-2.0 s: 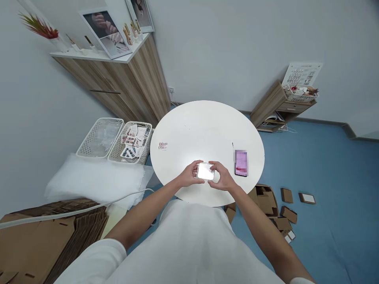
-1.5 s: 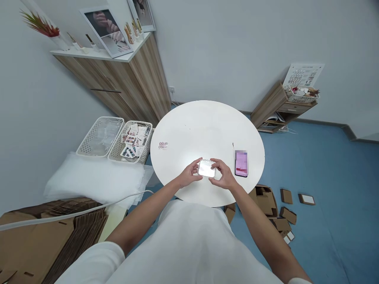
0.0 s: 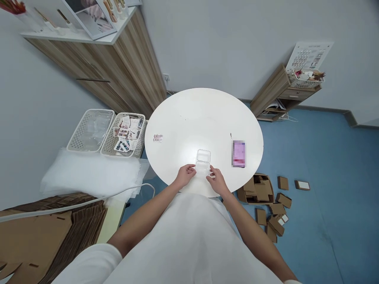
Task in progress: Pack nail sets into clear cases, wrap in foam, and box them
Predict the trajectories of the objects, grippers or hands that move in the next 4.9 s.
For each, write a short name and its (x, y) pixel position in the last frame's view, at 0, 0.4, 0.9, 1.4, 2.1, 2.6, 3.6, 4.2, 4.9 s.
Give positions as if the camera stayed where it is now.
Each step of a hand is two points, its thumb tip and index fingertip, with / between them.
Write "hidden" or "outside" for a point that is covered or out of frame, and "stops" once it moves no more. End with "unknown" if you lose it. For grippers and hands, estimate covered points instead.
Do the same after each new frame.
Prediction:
left hand: (196, 172)/(195, 167) (196, 171)/(196, 168) (199, 172)/(199, 170) (199, 173)/(200, 171) (197, 175)/(194, 167) (168, 163)/(168, 158) (152, 143)/(154, 134) stops
right hand: (208, 177)/(209, 166) (206, 177)/(206, 169) (206, 176)/(207, 167) (207, 176)/(207, 166) (209, 178)/(210, 165) (195, 167)/(193, 165) (163, 145)/(165, 137) stops

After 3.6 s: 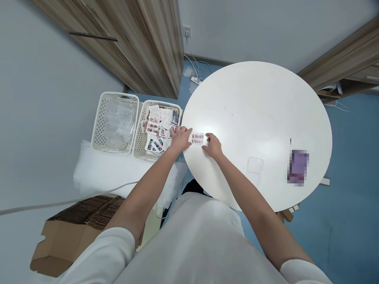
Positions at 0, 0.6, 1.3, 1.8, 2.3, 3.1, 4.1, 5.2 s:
card of pink press-on nails: (198, 138) (198, 138) (198, 139) (206, 143) (246, 174) (252, 180) stops
left hand: (191, 143)/(193, 131) (190, 143)/(194, 133) (191, 144)/(195, 133) (199, 149)/(201, 136) (238, 179)/(241, 165) (246, 185)/(249, 172) (245, 185)/(249, 174) (247, 184)/(240, 170)
right hand: (204, 147)/(206, 135) (204, 145)/(204, 134) (204, 147)/(203, 134) (211, 150)/(212, 137) (251, 183)/(254, 168) (256, 187)/(257, 174) (256, 187)/(258, 174) (261, 186)/(263, 171)

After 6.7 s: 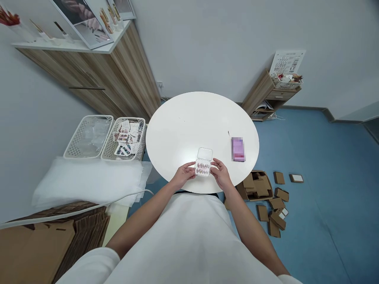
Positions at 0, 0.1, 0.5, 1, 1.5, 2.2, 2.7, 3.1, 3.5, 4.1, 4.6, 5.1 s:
clear plastic hinged case: (204, 163) (202, 163) (203, 165) (202, 166) (201, 167) (204, 168) (203, 169) (204, 168) (204, 169) (197, 168) (183, 159) (159, 148)
card of pink press-on nails: (203, 168) (202, 168) (202, 171) (201, 168) (201, 169) (204, 169) (203, 169) (204, 170) (204, 170) (197, 168) (183, 160) (159, 148)
left hand: (196, 171)/(196, 163) (195, 172)/(195, 164) (194, 174)/(195, 166) (193, 172)/(195, 165) (192, 171)/(194, 165) (198, 172)/(196, 166) (197, 174)/(196, 171) (198, 174)/(196, 171) (198, 175)/(196, 166) (192, 173)/(190, 161) (180, 169)/(178, 153) (155, 154)/(155, 141)
right hand: (212, 169)/(214, 160) (213, 167)/(212, 161) (213, 159)/(212, 156) (213, 161)/(212, 159) (209, 166)/(209, 163) (213, 172)/(214, 168) (210, 174)/(213, 172) (211, 174)/(214, 171) (210, 175)/(214, 167) (203, 177)/(200, 166) (189, 167)/(186, 158) (163, 153)/(161, 145)

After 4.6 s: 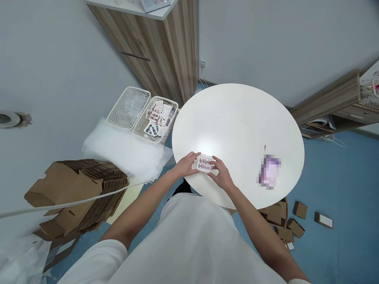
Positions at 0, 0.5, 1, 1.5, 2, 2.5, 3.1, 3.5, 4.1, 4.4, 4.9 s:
clear plastic hinged case: (205, 163) (184, 140) (185, 132) stops
card of pink press-on nails: (205, 164) (184, 140) (185, 132) stops
white foam sheet: hidden hidden hidden hidden hidden hidden hidden (121, 152) (113, 152) (109, 154) (112, 158)
left hand: (199, 172)/(202, 154) (179, 144)/(183, 132) (178, 135)/(183, 124) (179, 136)/(181, 124) (181, 138)/(179, 124) (182, 141)/(177, 128) (174, 164)/(172, 157) (151, 178)/(145, 173) (131, 173)/(128, 171) (117, 175)/(119, 177) (122, 176)/(132, 175)
right hand: (209, 174)/(209, 163) (187, 147)/(187, 137) (187, 139)/(188, 130) (186, 141)/(188, 129) (183, 142)/(191, 125) (194, 150)/(197, 140) (194, 165)/(191, 162) (169, 170)/(167, 167) (135, 179)/(137, 176) (140, 160)/(153, 154) (138, 157)/(140, 150)

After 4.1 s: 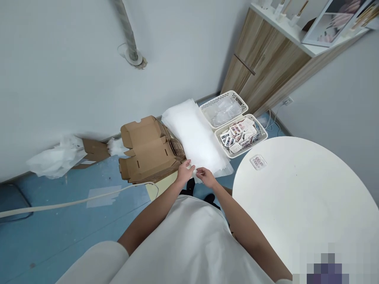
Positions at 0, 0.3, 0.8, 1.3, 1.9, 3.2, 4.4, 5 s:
clear plastic hinged case: (258, 162) (258, 162) (258, 162) (258, 162) (258, 162) (258, 162) (258, 162) (262, 168)
white foam sheet: (195, 139) (193, 139) (194, 144) (214, 166) (264, 210) (282, 217) stops
left hand: (195, 166)/(192, 160) (193, 164)/(190, 164) (194, 167)/(195, 168) (215, 183)/(213, 174) (256, 208)/(257, 205) (262, 224)/(269, 213) (252, 157)/(251, 150) (255, 163)/(254, 159)
right hand: (197, 174)/(196, 171) (212, 162)/(219, 162) (220, 163)/(221, 156) (250, 201)/(242, 193) (285, 261)/(289, 251) (272, 250)/(278, 240) (264, 186)/(268, 177) (261, 181)/(267, 174)

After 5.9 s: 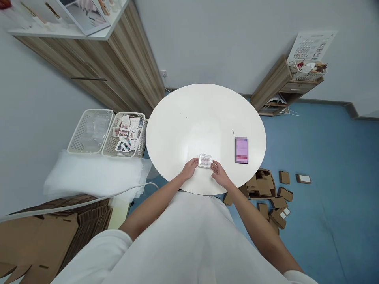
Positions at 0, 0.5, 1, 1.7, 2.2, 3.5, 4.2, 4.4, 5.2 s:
white foam sheet: (203, 148) (203, 148) (202, 149) (201, 149) (202, 149) (202, 150) (203, 157) stops
left hand: (197, 163)/(199, 159) (196, 173)/(196, 164) (193, 178)/(193, 179) (193, 173)/(194, 176) (189, 170)/(190, 172) (199, 174)/(202, 165) (199, 178)/(201, 171) (200, 177)/(201, 171) (196, 164)/(197, 161)
right hand: (213, 175)/(212, 161) (214, 176)/(213, 166) (215, 180)/(212, 181) (216, 177)/(213, 176) (216, 168)/(217, 172) (206, 174)/(205, 169) (205, 179)/(206, 172) (205, 176)/(206, 171) (209, 165)/(208, 162)

